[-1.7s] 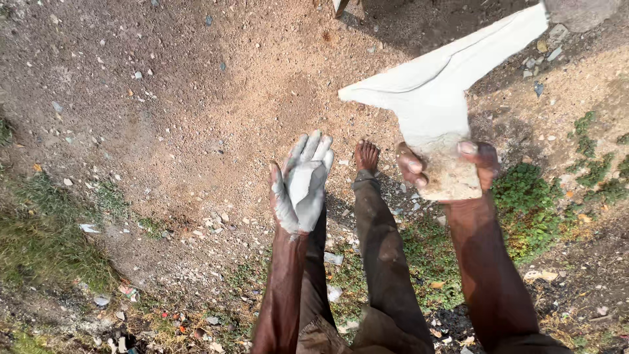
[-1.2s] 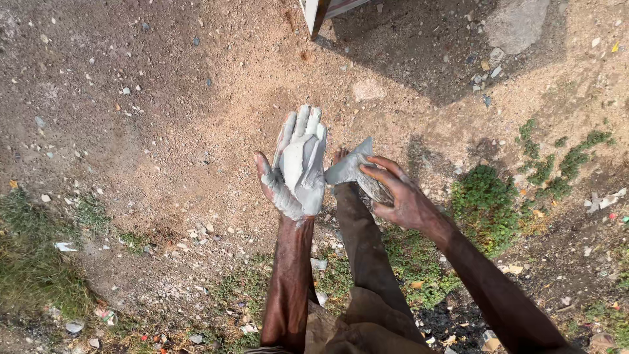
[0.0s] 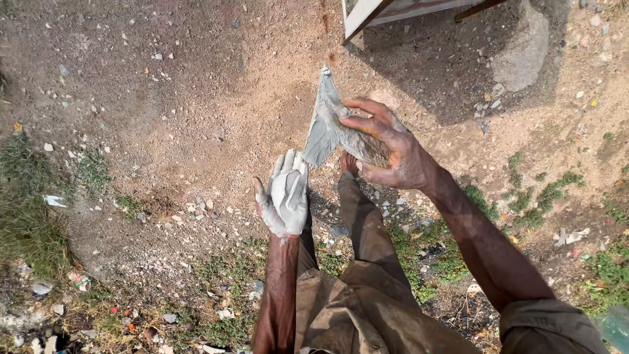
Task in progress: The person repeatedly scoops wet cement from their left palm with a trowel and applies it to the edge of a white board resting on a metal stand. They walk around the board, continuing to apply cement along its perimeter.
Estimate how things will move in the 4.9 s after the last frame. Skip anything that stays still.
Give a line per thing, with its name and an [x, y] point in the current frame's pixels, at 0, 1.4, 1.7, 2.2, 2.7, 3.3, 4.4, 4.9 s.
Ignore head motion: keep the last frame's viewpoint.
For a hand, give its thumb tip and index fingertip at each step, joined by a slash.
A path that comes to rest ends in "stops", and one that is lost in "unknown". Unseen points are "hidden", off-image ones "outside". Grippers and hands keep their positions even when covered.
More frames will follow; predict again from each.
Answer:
T-shaped putty trowel: [342, 128] [596, 262] outside [581, 161] [580, 154] [621, 23] [584, 13] [550, 4]
lump of grey wet cement: [289, 195] [615, 222] outside [566, 138] [551, 121] [435, 201] [423, 206] [420, 207]
left hand: [252, 180]/[284, 153] outside outside [545, 83]/[580, 79] [574, 81]/[540, 82] [423, 176]/[430, 183] [414, 183]/[419, 184] [411, 185]/[414, 185]
right hand: [363, 169]/[349, 123] outside/[596, 263] outside [561, 211]/[598, 160] [627, 205]/[594, 161] [584, 52]/outside [551, 33]/[621, 8] [524, 17]/outside

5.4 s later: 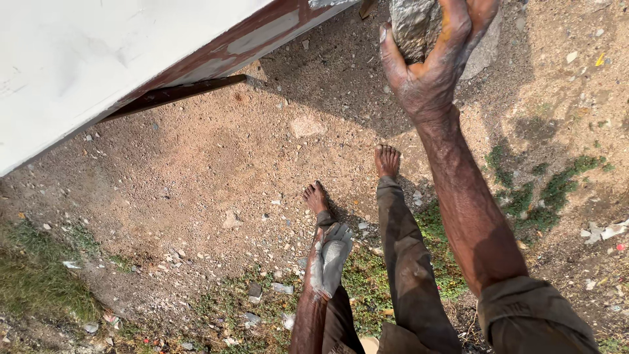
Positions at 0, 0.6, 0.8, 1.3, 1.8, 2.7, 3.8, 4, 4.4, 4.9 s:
T-shaped putty trowel: [413, 16] [424, 16] [421, 16] [421, 32] [407, 30] [379, 207] [479, 11] outside [446, 279] outside
lump of grey wet cement: [335, 256] [336, 255] [336, 254] [333, 250] [334, 248] [298, 205] [283, 259] [284, 250] [349, 278] [574, 198]
left hand: [317, 234]/[336, 227] [318, 230]/[336, 224] [319, 229]/[337, 224] [316, 225]/[333, 217] [316, 226]/[333, 213] [230, 200]/[291, 137] [254, 238]/[284, 221] [253, 228]/[285, 205] [287, 233]/[411, 220] [594, 173]/[625, 89]
right hand: [391, 37]/outside [410, 51]/[460, 7] [402, 42]/outside [408, 62]/[454, 15] [397, 56]/[430, 7] [391, 257]/[383, 204] [447, 47]/outside [535, 39]/outside [535, 300]/[445, 241] outside

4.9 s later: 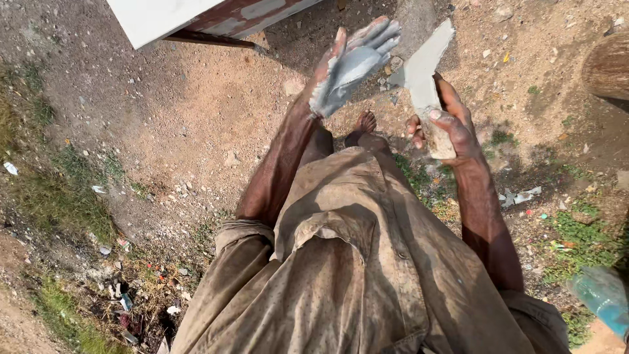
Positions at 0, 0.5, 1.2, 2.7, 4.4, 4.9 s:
T-shaped putty trowel: [425, 93] [455, 54] outside outside outside outside
lump of grey wet cement: [354, 69] [446, 20] outside [482, 59] [514, 45] [512, 36]
left hand: [331, 41]/[379, 31] outside outside [452, 69]/[449, 52] [479, 53]/[481, 38] [477, 43]/[481, 31]
right hand: [431, 118]/[424, 81] [477, 86]/[427, 73] outside outside outside outside

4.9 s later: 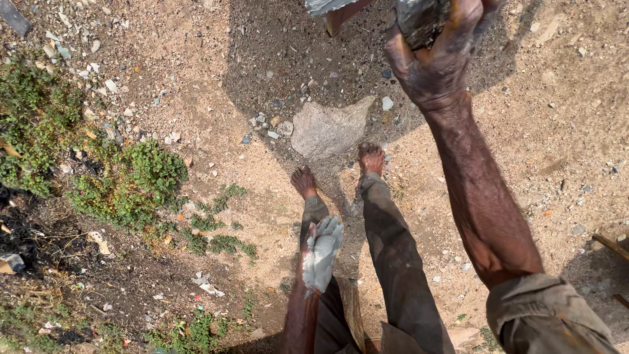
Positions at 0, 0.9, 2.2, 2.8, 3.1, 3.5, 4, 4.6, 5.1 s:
T-shaped putty trowel: [418, 14] [358, 33] [396, 16] [425, 5] [422, 9] [435, 21] [411, 28] [391, 191] [481, 53]
lump of grey wet cement: [323, 254] [323, 252] [324, 245] [327, 243] [326, 239] [330, 235] [326, 235] [344, 175] [323, 192]
left hand: [311, 226]/[328, 219] [311, 229]/[326, 223] [312, 222]/[328, 215] [320, 220]/[331, 201] [317, 211]/[331, 198] [321, 210]/[335, 198] [316, 208]/[331, 197] [287, 151]/[338, 110] [267, 181]/[312, 133]
right hand: [397, 28]/outside [337, 52]/[389, 35] [386, 38]/outside [407, 28]/outside [409, 28]/outside [421, 42]/outside [401, 46]/outside [406, 237]/[397, 186] [488, 117]/[499, 46]

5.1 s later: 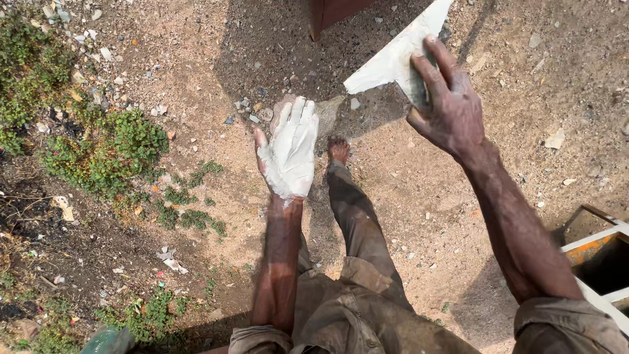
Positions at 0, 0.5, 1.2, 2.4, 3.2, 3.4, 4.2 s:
T-shaped putty trowel: [409, 61] [392, 23] [391, 198] outside outside outside outside
lump of grey wet cement: [293, 149] [282, 224] [243, 203] outside outside outside outside
left hand: [251, 132]/[289, 105] [252, 208]/[276, 189] [174, 153]/[275, 134] outside outside outside outside
right hand: [413, 108]/[418, 56] [420, 60]/[400, 19] [411, 219]/[387, 194] outside outside outside outside

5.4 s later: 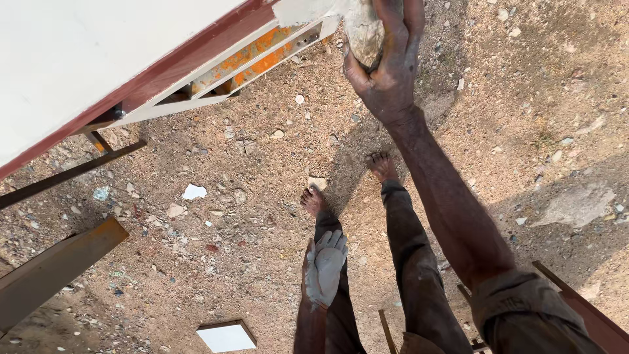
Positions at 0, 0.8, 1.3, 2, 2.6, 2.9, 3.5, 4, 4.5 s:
T-shaped putty trowel: [356, 15] [333, 32] [368, 28] [377, 32] [397, 55] [378, 43] [422, 133] [369, 219] [359, 67]
lump of grey wet cement: [328, 267] [329, 264] [334, 260] [332, 258] [329, 257] [332, 254] [306, 219] [312, 210] [275, 268]
left hand: [307, 249]/[329, 233] [307, 244]/[329, 229] [313, 239]/[335, 226] [312, 238]/[334, 225] [308, 235]/[329, 221] [311, 233]/[333, 219] [273, 205]/[298, 169] [255, 203]/[297, 142] [245, 250]/[276, 222]
right hand: [349, 38]/outside [331, 65]/[359, 32] [351, 54]/[392, 17] [361, 55]/[406, 19] [377, 74]/[412, 31] [366, 68]/[402, 25] [448, 165]/[411, 122] [384, 268]/[372, 217] [344, 128]/[378, 59]

